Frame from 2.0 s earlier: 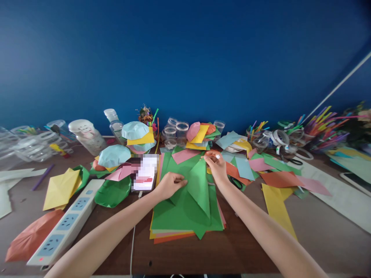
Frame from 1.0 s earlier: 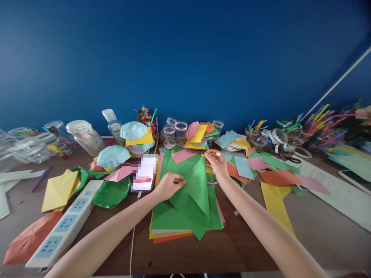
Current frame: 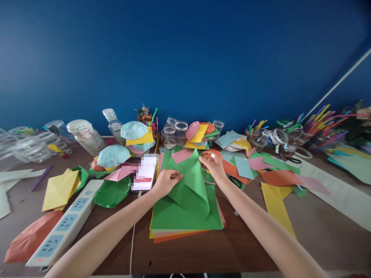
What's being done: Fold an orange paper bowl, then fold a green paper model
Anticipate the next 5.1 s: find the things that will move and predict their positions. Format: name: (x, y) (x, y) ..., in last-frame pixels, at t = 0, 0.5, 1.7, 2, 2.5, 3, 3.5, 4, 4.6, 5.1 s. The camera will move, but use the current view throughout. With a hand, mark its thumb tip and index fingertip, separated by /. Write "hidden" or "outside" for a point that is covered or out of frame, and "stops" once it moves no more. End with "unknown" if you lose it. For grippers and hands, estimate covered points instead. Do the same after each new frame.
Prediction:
folded green paper model: (190, 185) (191, 187) (189, 175) (187, 170) (184, 166) (182, 164) (180, 162) (181, 162) (190, 186) (196, 198)
left hand: (186, 177)/(183, 178) (187, 177)/(185, 181) (180, 170)/(177, 179) unknown
right hand: (200, 157)/(203, 155) (202, 156)/(207, 153) (198, 159)/(201, 157) (197, 160)/(199, 158) (195, 162)/(197, 159) (195, 163)/(199, 160) (195, 165)/(197, 160) (199, 160)/(197, 163) (206, 164)/(200, 161) (195, 170)/(193, 166)

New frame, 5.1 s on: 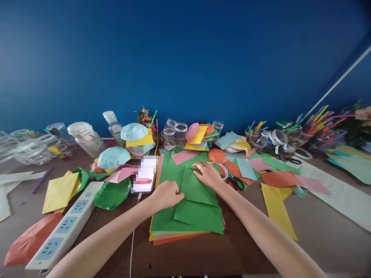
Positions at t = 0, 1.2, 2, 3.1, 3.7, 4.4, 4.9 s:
folded green paper model: (196, 199) (195, 199) (194, 200) (193, 200) (196, 198) (192, 194) (191, 192)
left hand: (181, 193)/(173, 203) (188, 174)/(189, 165) (187, 176)/(192, 167) (189, 176)/(189, 165) (193, 195)/(195, 179) (185, 205)/(192, 189) (179, 214)/(187, 206)
right hand: (195, 171)/(193, 167) (193, 172)/(191, 165) (194, 172)/(190, 164) (205, 185)/(197, 178) (204, 185)/(198, 180) (204, 231)/(194, 198) (200, 220)/(194, 196)

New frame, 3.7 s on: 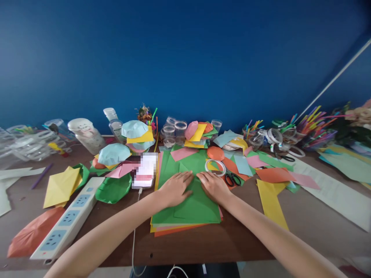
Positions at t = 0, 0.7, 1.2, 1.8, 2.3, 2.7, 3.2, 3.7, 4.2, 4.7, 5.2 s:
folded green paper model: (195, 193) (191, 189) (191, 186) (190, 187) (191, 185) (188, 183) stops
left hand: (192, 190)/(194, 175) (185, 199)/(191, 184) (179, 207)/(186, 200) (181, 218)/(186, 202) (183, 206)/(186, 195) (180, 199)/(183, 175) (182, 210)/(189, 199) stops
right hand: (203, 181)/(197, 176) (202, 223)/(193, 193) (199, 213)/(193, 191) (197, 208)/(193, 193) (201, 198)/(193, 189) (192, 190)/(187, 181) (191, 187)/(186, 180) (188, 183)/(185, 179) stops

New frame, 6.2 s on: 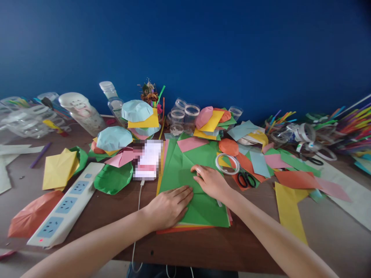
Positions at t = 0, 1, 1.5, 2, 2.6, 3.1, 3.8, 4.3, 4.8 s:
left hand: (187, 208)/(195, 195) (186, 208)/(195, 195) (186, 208)/(195, 195) (187, 208)/(195, 195) (186, 208)/(195, 195) (186, 208)/(195, 195) (186, 209)/(194, 195) (184, 200)/(189, 184) (184, 202)/(191, 192)
right hand: (196, 177)/(191, 172) (196, 177)/(192, 172) (196, 177)/(191, 172) (196, 176)/(192, 172) (196, 176)/(191, 172) (196, 177)/(192, 173) (198, 209)/(190, 198) (198, 210)/(190, 201) (199, 210)/(190, 201)

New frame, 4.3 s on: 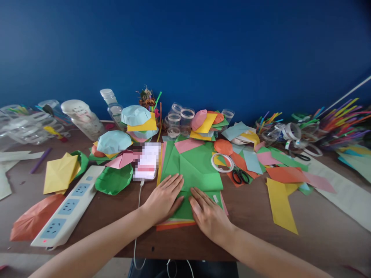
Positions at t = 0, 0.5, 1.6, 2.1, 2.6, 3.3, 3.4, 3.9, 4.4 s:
left hand: (183, 198)/(187, 183) (182, 199)/(189, 190) (188, 211)/(195, 188) (194, 204)/(201, 180) (197, 206)/(201, 180) (198, 207)/(204, 186) (198, 206)/(205, 188) (187, 183)/(193, 175) (178, 175)/(186, 169)
right hand: (196, 207)/(188, 199) (197, 207)/(188, 199) (196, 208)/(188, 197) (197, 208)/(188, 197) (200, 208)/(190, 198) (222, 209)/(215, 198) (223, 208)/(215, 197) (216, 182)/(212, 172) (215, 181)/(205, 171)

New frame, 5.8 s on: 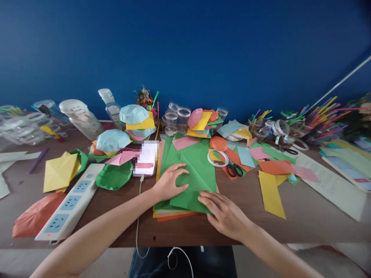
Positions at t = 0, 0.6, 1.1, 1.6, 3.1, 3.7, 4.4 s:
folded green paper model: (192, 188) (204, 194) (196, 175) (191, 177) (197, 176) (195, 171) (194, 172)
left hand: (187, 185)/(189, 174) (179, 167)/(183, 162) (185, 176)/(181, 178) (186, 168)/(183, 170) (191, 164)/(187, 168) (183, 162)/(177, 168) (177, 167)/(170, 171)
right hand: (212, 211)/(199, 200) (218, 182)/(215, 180) (217, 148)/(218, 141) (197, 152)/(197, 149) (196, 164)/(193, 156) (197, 161)/(195, 154) (201, 159)/(200, 154)

